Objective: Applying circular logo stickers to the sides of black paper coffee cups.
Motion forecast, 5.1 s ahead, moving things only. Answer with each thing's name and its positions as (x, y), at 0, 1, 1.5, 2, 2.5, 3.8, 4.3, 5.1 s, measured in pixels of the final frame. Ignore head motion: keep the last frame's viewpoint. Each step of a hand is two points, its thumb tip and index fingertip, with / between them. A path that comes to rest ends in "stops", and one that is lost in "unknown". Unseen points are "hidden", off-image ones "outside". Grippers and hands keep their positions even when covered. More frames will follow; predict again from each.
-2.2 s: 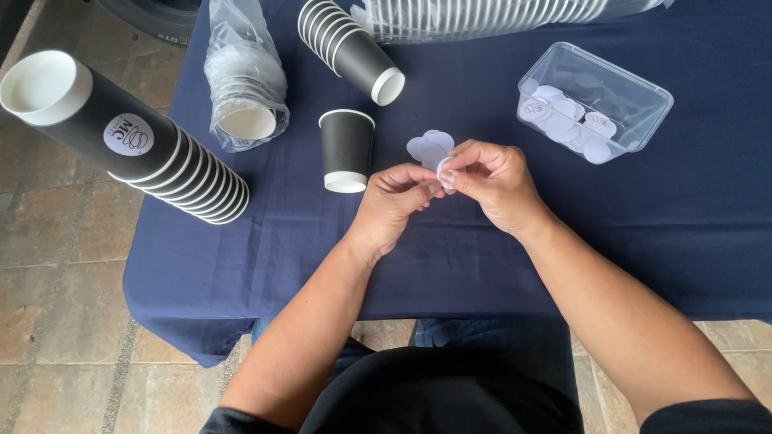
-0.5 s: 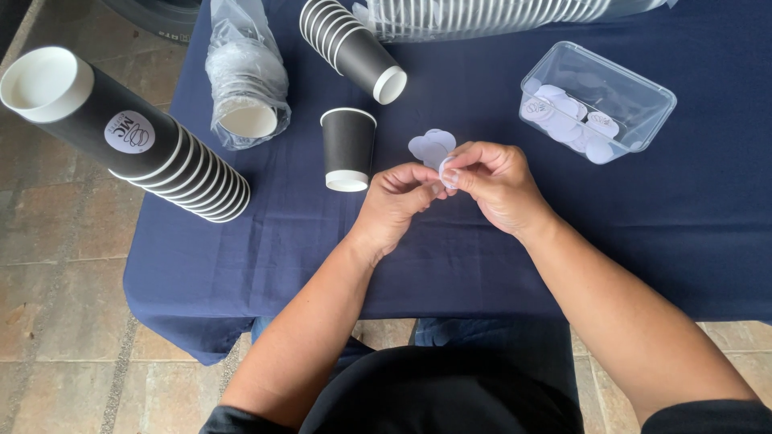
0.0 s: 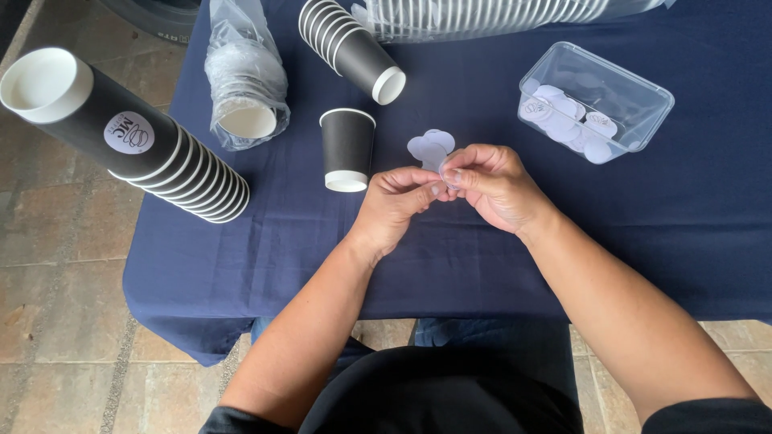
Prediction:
round logo sticker: (448, 175) (448, 175) (447, 175) (447, 174) (446, 173) (440, 195) (442, 206) (447, 205)
left hand: (450, 186)/(451, 179) (453, 186)/(453, 180) (453, 186)/(452, 179) (452, 185)/(452, 179) (449, 185)/(450, 179) (448, 212)/(449, 203) (446, 224)/(448, 215) (446, 226)/(448, 216)
right hand: (447, 177)/(446, 171) (447, 178)/(446, 170) (447, 178)/(446, 170) (447, 179)/(446, 171) (445, 179)/(448, 170) (448, 205)/(440, 195) (448, 218)/(440, 205) (447, 221)/(444, 205)

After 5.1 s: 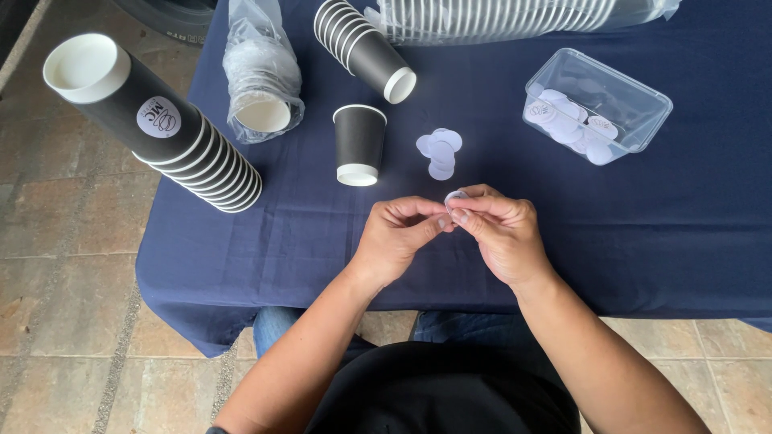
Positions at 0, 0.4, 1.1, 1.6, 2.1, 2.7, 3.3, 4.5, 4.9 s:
black paper cup: (359, 143) (359, 143) (359, 143) (359, 143) (359, 143) (359, 143) (359, 143) (405, 175) (430, 186)
round logo sticker: (456, 200) (458, 203) (455, 206) (446, 207) (482, 188) (490, 178) (462, 195) (469, 187) (479, 196)
left hand: (455, 220)/(457, 211) (451, 222)/(454, 213) (455, 222)/(456, 218) (450, 221)/(454, 217) (433, 208)/(435, 207) (487, 190)/(484, 184) (437, 197)/(455, 195) (393, 162)/(404, 163) (406, 165)/(430, 174)
right hand: (455, 216)/(452, 201) (451, 216)/(453, 202) (455, 219)/(452, 203) (451, 224)/(449, 210) (495, 188)/(495, 188) (498, 185)/(500, 181) (475, 195)/(477, 187) (490, 197)/(481, 192) (501, 202)/(488, 197)

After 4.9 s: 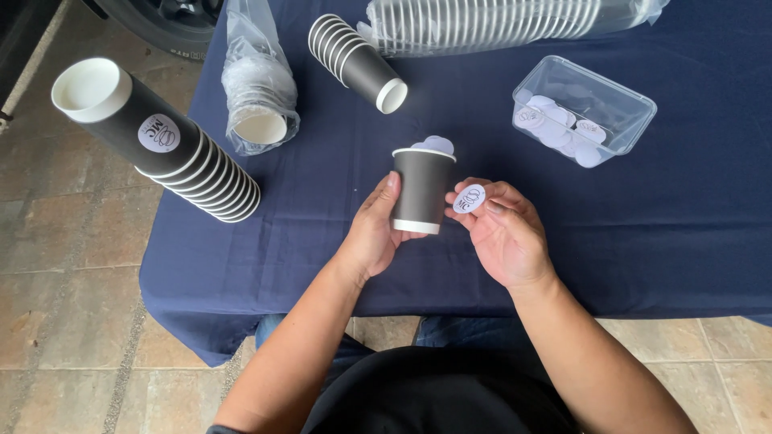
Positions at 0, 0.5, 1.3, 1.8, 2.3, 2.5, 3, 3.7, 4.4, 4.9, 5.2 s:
black paper cup: (421, 190) (428, 200) (425, 203) (427, 204) (428, 204) (427, 204) (422, 203) (412, 201) (409, 205) (330, 180) (267, 160)
round logo sticker: (469, 199) (456, 209) (437, 213) (437, 211) (436, 210) (436, 210) (429, 209) (415, 204) (412, 206) (337, 186) (277, 170)
left hand: (398, 170)/(422, 179) (419, 181)/(424, 189) (409, 183)/(428, 194) (412, 184)/(427, 193) (428, 192)/(429, 195) (439, 198)/(428, 197) (427, 197)/(422, 198) (432, 194)/(418, 199) (428, 207)/(403, 191) unknown
right hand: (490, 204)/(478, 199) (485, 214)/(470, 209) (451, 208)/(448, 209) (448, 208)/(446, 208) (448, 205)/(446, 206) (448, 208)/(447, 207) (437, 206)/(458, 190) (416, 225)/(431, 175) (425, 224)/(426, 172) (540, 100)/(544, 94) (522, 118)/(535, 111)

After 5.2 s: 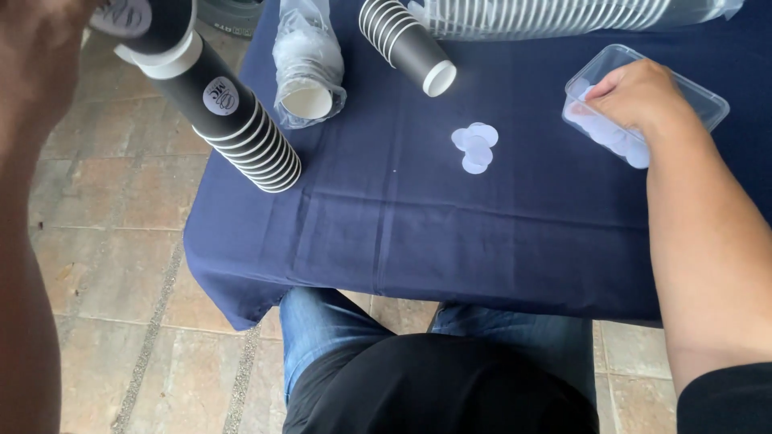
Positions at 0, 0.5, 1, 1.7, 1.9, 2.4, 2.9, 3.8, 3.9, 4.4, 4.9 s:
black paper cup: (320, 126) (187, 64) stops
round logo sticker: (330, 138) (207, 87) stops
black paper cup: (422, 60) (422, 60) (422, 60) (434, 66) (456, 81) (495, 105) (441, 132) (383, 113) stops
round logo sticker: hidden (590, 96) (552, 59) (541, 100) (538, 112) (529, 145) (509, 164) (484, 195) (482, 197) (483, 203) (481, 204)
right hand: (572, 109)/(586, 103) (584, 98)/(594, 97) (571, 51)/(548, 48) (423, 101)/(462, 93) (453, 120)/(493, 111) (488, 164)/(523, 132) (511, 164)/(508, 143) (491, 200)/(495, 188) (487, 203)/(490, 196) (487, 207)/(485, 196) (488, 212)/(483, 204)

